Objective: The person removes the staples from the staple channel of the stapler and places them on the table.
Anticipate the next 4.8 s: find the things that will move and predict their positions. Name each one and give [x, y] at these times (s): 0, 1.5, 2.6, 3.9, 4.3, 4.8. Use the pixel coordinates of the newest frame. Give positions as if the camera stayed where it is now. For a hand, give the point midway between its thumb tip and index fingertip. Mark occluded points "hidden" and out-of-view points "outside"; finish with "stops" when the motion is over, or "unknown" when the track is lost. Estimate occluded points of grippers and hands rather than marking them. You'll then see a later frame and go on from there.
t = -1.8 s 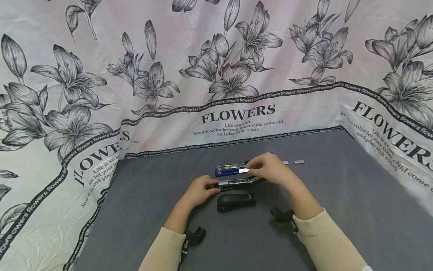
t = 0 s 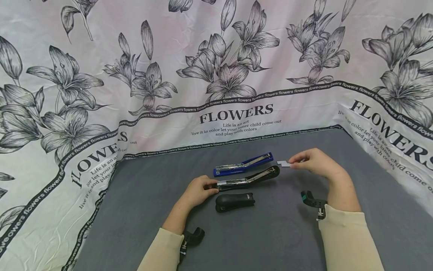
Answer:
silver staple strip: [286, 164] [285, 180] stops
right hand: [291, 164] [291, 178] [270, 152] [230, 182] stops

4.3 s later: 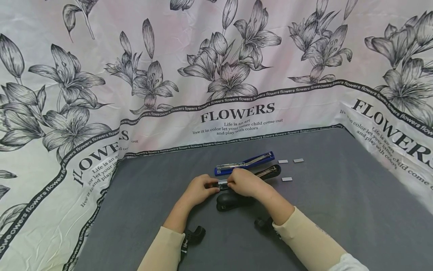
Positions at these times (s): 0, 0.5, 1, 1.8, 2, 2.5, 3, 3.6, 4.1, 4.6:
silver staple strip: [223, 182] [223, 182] [221, 182] [222, 180] [226, 177] [234, 177] [251, 174] [265, 167] [277, 163] [294, 160]
right hand: [232, 186] [230, 183] [228, 181] [228, 177] [231, 176] [241, 177] [258, 174] [272, 166] [284, 161] [300, 159]

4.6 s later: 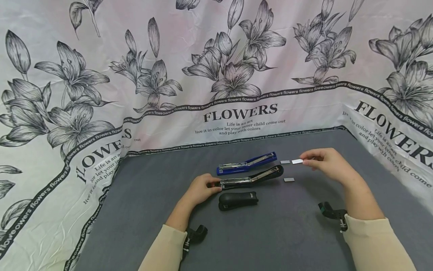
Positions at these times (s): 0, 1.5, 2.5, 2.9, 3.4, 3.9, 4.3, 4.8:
silver staple strip: [297, 161] [307, 177] hidden hidden [306, 178] stops
black stapler: [238, 200] [238, 200] [238, 200] [238, 200] [238, 200] [226, 202] stops
left hand: [225, 183] [225, 183] [225, 184] [225, 184] [225, 183] [224, 183] [222, 181] [222, 204]
right hand: [302, 160] [312, 176] [280, 167] [256, 177] [230, 193] [227, 199] stops

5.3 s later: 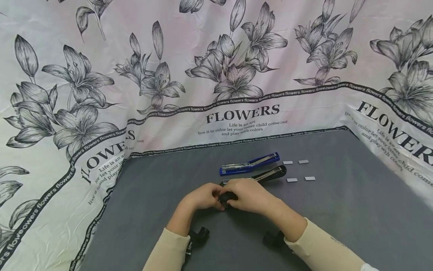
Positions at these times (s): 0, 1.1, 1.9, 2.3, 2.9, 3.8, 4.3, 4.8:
black stapler: [229, 199] [247, 201] [256, 200] [257, 200] [257, 199] [248, 203] [256, 200] [256, 200]
right hand: [227, 197] [260, 185] [285, 187] [290, 191] [279, 180] [255, 190] [247, 200] [249, 206]

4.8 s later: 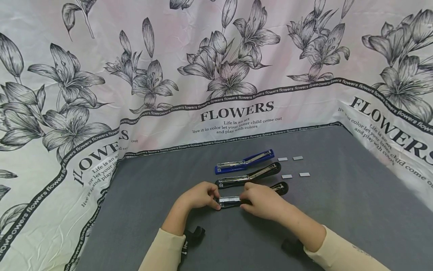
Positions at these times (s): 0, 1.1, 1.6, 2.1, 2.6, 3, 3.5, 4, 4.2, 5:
silver staple strip: [234, 199] [233, 198] [233, 198] [233, 198] [236, 196] [240, 190] [252, 180] [274, 173] [283, 172] [294, 184]
right hand: [244, 203] [239, 194] [238, 196] [238, 196] [242, 194] [248, 189] [260, 180] [282, 174] [289, 174] [301, 184]

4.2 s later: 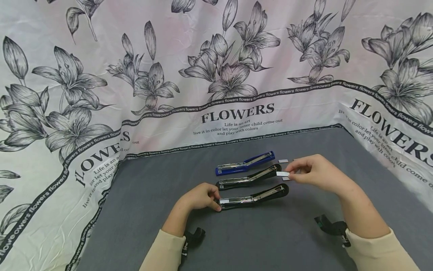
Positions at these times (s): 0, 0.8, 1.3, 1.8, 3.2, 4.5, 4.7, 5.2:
silver staple strip: [283, 174] [294, 186] [294, 193] [293, 198] stops
right hand: [289, 175] [301, 186] [301, 193] [301, 198] [277, 171] [238, 202] [237, 203] [234, 204]

